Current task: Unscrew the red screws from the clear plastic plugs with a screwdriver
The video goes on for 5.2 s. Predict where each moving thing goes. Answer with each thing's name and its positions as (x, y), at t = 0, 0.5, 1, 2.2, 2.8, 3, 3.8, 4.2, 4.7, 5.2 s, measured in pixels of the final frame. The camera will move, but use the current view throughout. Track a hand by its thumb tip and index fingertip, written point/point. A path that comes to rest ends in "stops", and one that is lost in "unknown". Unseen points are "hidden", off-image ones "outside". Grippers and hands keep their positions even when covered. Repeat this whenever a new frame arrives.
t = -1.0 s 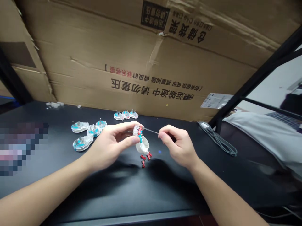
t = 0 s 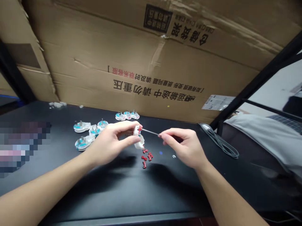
screwdriver with red and purple handle: (162, 136) (172, 136) (175, 135) (161, 135) (157, 138) (151, 140) (159, 132) (157, 137) (157, 136) (162, 137)
clear plug with teal insert and white cover: (139, 136) (143, 142) (144, 143) (141, 137) (141, 144) (128, 140) (113, 134) stops
clear plug with teal insert and white cover: (120, 116) (120, 116) (120, 116) (120, 116) (120, 116) (120, 116) (122, 116) (127, 116) (126, 123) (135, 132)
small red clamp with screws: (140, 130) (142, 134) (143, 135) (144, 136) (147, 142) (143, 147) stops
left hand: (142, 137)/(143, 134) (145, 138)/(146, 139) (145, 139)/(146, 140) (145, 143)/(146, 130) (147, 144)/(146, 138) (135, 137)/(132, 132) (126, 118)/(125, 113) (128, 120)/(126, 114) (128, 128)/(126, 123) (138, 137)/(140, 127)
right hand: (162, 135)/(159, 140) (170, 135)/(170, 133) (175, 135)/(186, 127) (152, 136)/(149, 141) (150, 141)/(150, 143) (148, 145)/(147, 145) (158, 132)/(154, 138) (156, 135)/(152, 138) (156, 135)/(152, 139) (160, 136)/(157, 140)

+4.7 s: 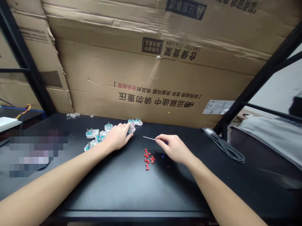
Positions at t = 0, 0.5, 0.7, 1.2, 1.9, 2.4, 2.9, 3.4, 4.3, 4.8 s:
screwdriver with red and purple handle: (159, 141) (162, 141) (163, 140) (164, 144) (162, 146) (166, 143) (165, 141) (162, 141) (163, 139) (165, 140)
clear plug with teal insert and white cover: (131, 129) (138, 136) (134, 133) (139, 142) (137, 151) (138, 142) (138, 140) (138, 139) (139, 141) (138, 141)
left hand: (132, 133)/(131, 129) (141, 141)/(143, 133) (139, 140)/(141, 129) (142, 142)/(146, 132) (143, 140)/(146, 145) (142, 145)/(145, 141) (141, 142)/(144, 139) (140, 140)/(142, 135) (142, 144)/(146, 139) unknown
right hand: (158, 139)/(154, 143) (160, 140)/(158, 144) (162, 140)/(161, 145) (163, 142)/(163, 149) (159, 145)/(163, 153) (167, 135)/(164, 134) (170, 138)/(173, 129) (166, 141)/(167, 133) (163, 141)/(158, 139) (164, 140)/(163, 140)

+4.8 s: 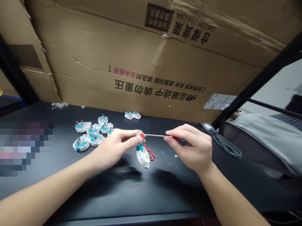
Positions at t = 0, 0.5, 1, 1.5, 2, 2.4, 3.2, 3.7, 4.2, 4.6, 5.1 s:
screwdriver with red and purple handle: (170, 137) (170, 134) (166, 136) (160, 137) (165, 136) (157, 134) (159, 134) (162, 134) (170, 134) (169, 140) (170, 139)
clear plug with teal insert and white cover: (142, 140) (141, 140) (140, 138) (145, 142) (146, 143) (125, 140) hidden hidden hidden (115, 122) (115, 122)
clear plug with teal insert and white cover: (129, 116) (129, 116) (129, 116) (129, 116) (129, 116) (129, 116) (130, 117) (133, 121) (140, 131) (146, 140) (144, 142)
small red clamp with screws: (142, 134) (141, 132) (140, 131) (149, 142) (150, 145) (138, 152) stops
small red clamp with screws: hidden hidden hidden hidden hidden hidden hidden hidden (139, 125) (146, 130) (145, 131)
right hand: (169, 136)/(167, 137) (170, 136)/(173, 127) (163, 140)/(163, 130) (153, 138)/(151, 147) (151, 144)/(152, 146) (155, 138)/(151, 140) (159, 134)/(156, 140) (161, 134)/(161, 142) (167, 133)/(167, 142) (167, 137)/(167, 147) (168, 138)/(168, 147)

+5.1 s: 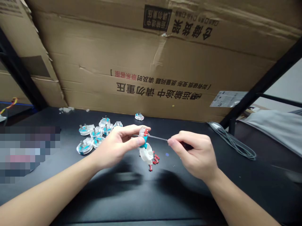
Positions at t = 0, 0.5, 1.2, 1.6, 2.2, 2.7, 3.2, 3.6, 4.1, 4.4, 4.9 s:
screwdriver with red and purple handle: (172, 141) (165, 145) (169, 137) (170, 137) (171, 135) (164, 139) (168, 135) (166, 137) (167, 138) (166, 141) (168, 142)
clear plug with teal insert and white cover: (145, 144) (140, 139) (141, 142) (141, 144) (141, 143) (141, 140) (144, 141) (146, 143) (145, 143) (142, 138) (147, 146)
left hand: (146, 138)/(151, 133) (145, 143)/(147, 140) (144, 133)/(147, 131) (144, 134)/(146, 130) (144, 135)/(146, 129) (145, 137)/(147, 130) (147, 140)/(150, 128) (149, 143)/(151, 131) stops
right hand: (170, 140)/(170, 149) (160, 142)/(170, 158) (172, 131)/(167, 128) (174, 134)/(174, 125) (178, 133)/(182, 121) (164, 143)/(159, 142) (169, 135)/(163, 139) (167, 136)/(163, 141) (166, 137)/(164, 144) (165, 140)/(164, 149) (164, 140)/(165, 151)

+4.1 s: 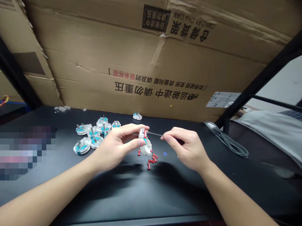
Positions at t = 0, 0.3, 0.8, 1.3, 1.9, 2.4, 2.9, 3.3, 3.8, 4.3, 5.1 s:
screwdriver with red and purple handle: (166, 137) (165, 140) (166, 141) (169, 142) (175, 134) (174, 136) (170, 135) (164, 138) (163, 140) (160, 147) (163, 143)
clear plug with teal insert and white cover: (144, 141) (142, 137) (146, 145) (145, 150) (145, 140) (145, 140) (144, 138) (146, 141) (149, 147) stops
small red clamp with screws: (145, 134) (145, 136) (145, 134) (146, 136) (144, 132) (145, 133) (144, 133) (150, 141) (153, 147) (153, 146) (155, 149)
left hand: (147, 140)/(150, 130) (143, 141)/(148, 133) (145, 137)/(150, 132) (147, 139)/(150, 145) (145, 138)/(149, 132) (145, 138)/(149, 130) (144, 138)/(148, 128) (148, 147)/(153, 134) (150, 153)/(156, 141) (149, 151)/(155, 141) (149, 155)/(156, 144)
right hand: (165, 136)/(162, 142) (164, 139)/(162, 148) (163, 139)/(163, 150) (166, 141)/(168, 148) (174, 134)/(182, 120) (176, 131)/(177, 120) (169, 138)/(167, 129) (159, 141)/(156, 146) (154, 146)/(155, 150) (152, 151)/(153, 155) (154, 148)/(155, 153)

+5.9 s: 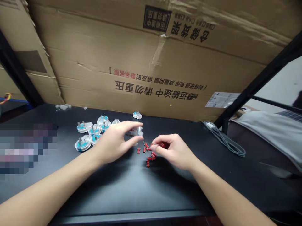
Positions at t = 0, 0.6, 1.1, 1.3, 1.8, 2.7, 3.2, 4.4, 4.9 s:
screwdriver with red and purple handle: (158, 144) (161, 132) (160, 136) (160, 135) (163, 135) (168, 134) (169, 132) (165, 147) (169, 147)
clear plug with teal insert and white cover: (137, 131) (121, 121) hidden hidden hidden (122, 122) stops
clear plug with teal insert and white cover: (137, 115) (137, 115) (137, 117) (136, 120) (137, 126) (139, 132) (142, 134) (154, 149) (148, 139)
left hand: (142, 137)/(141, 127) (127, 126)/(128, 119) (140, 119)/(140, 115) (139, 120)/(139, 117) (140, 132)/(140, 125) (141, 138)/(142, 129) (142, 139)/(143, 128) (146, 153)/(155, 147) (148, 136)/(151, 135)
right hand: (151, 146)/(151, 151) (161, 131)/(157, 137) (159, 134)/(156, 140) (159, 133)/(157, 139) (162, 133)/(163, 140) (167, 133)/(169, 141) (167, 131)/(170, 140) (159, 150)/(157, 151) (152, 159)/(155, 137)

